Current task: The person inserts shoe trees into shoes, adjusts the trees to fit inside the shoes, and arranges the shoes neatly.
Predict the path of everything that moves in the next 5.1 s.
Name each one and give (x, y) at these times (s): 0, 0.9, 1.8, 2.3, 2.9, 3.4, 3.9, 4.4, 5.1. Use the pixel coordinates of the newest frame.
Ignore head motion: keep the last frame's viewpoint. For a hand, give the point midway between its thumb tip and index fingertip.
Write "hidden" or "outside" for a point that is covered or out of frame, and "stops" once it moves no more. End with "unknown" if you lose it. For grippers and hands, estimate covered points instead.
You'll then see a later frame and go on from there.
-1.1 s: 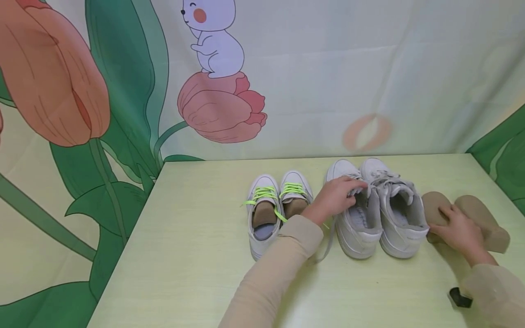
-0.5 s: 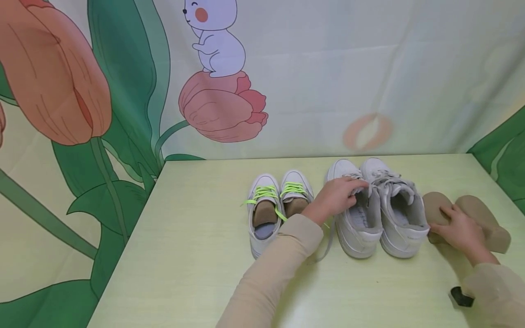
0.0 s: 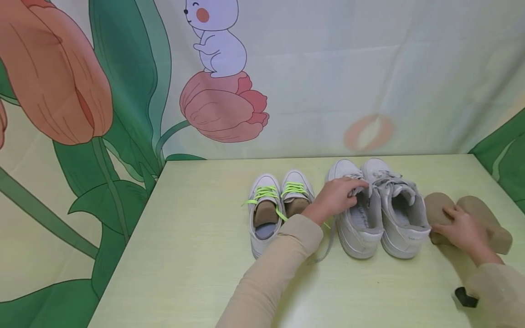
tan foam shoe tree: (441, 216) (453, 205) (446, 198) (439, 195) (426, 198) (413, 205) (400, 211) (389, 216) (383, 219)
right hand: (411, 207) (422, 196) (416, 189) (411, 188) (401, 190) (390, 195) (381, 203) (370, 209) (361, 209)

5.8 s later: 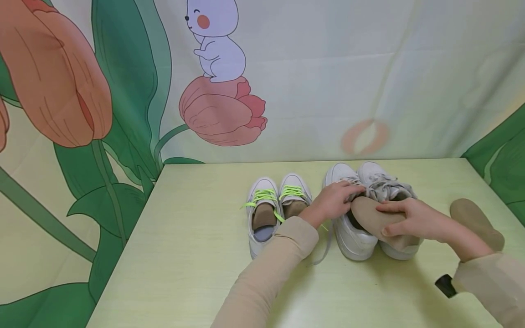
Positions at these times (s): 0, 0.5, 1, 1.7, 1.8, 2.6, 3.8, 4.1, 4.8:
tan foam shoe tree: (381, 221) (381, 223) (379, 222) (371, 220) (371, 220) (369, 218) stops
right hand: (359, 212) (359, 214) (356, 213) (346, 210) (345, 209) (344, 207) (350, 201) stops

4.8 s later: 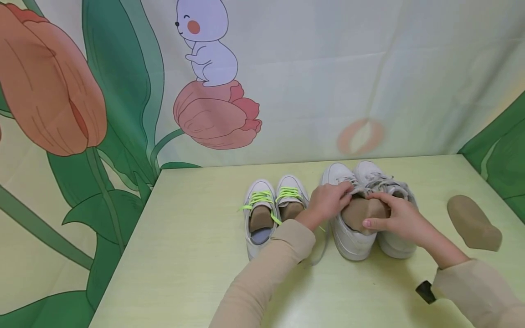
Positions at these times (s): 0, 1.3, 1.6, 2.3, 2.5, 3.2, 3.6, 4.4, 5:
tan foam shoe tree: (363, 214) (361, 212) (360, 212) (359, 212) (359, 212) (358, 212) (357, 211) (353, 209) (353, 210)
right hand: (347, 204) (343, 200) (342, 199) (340, 199) stops

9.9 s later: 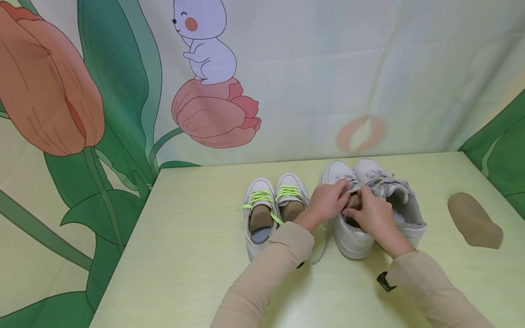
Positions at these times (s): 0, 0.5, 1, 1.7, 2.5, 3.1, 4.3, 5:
right hand: (337, 199) (338, 199) (337, 200) (336, 200) (338, 198) (337, 202) (350, 194) (347, 194)

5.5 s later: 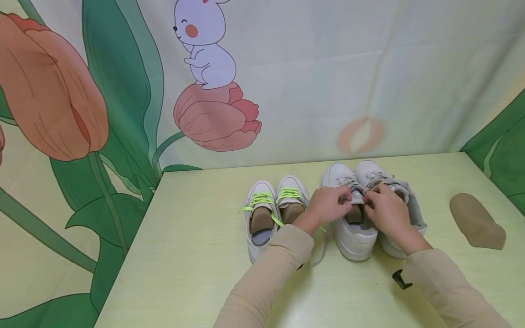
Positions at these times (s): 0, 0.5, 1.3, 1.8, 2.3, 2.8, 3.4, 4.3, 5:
right hand: (348, 200) (359, 192) (406, 183) (423, 182) (432, 188) (435, 194) (439, 198) (441, 204) (439, 206)

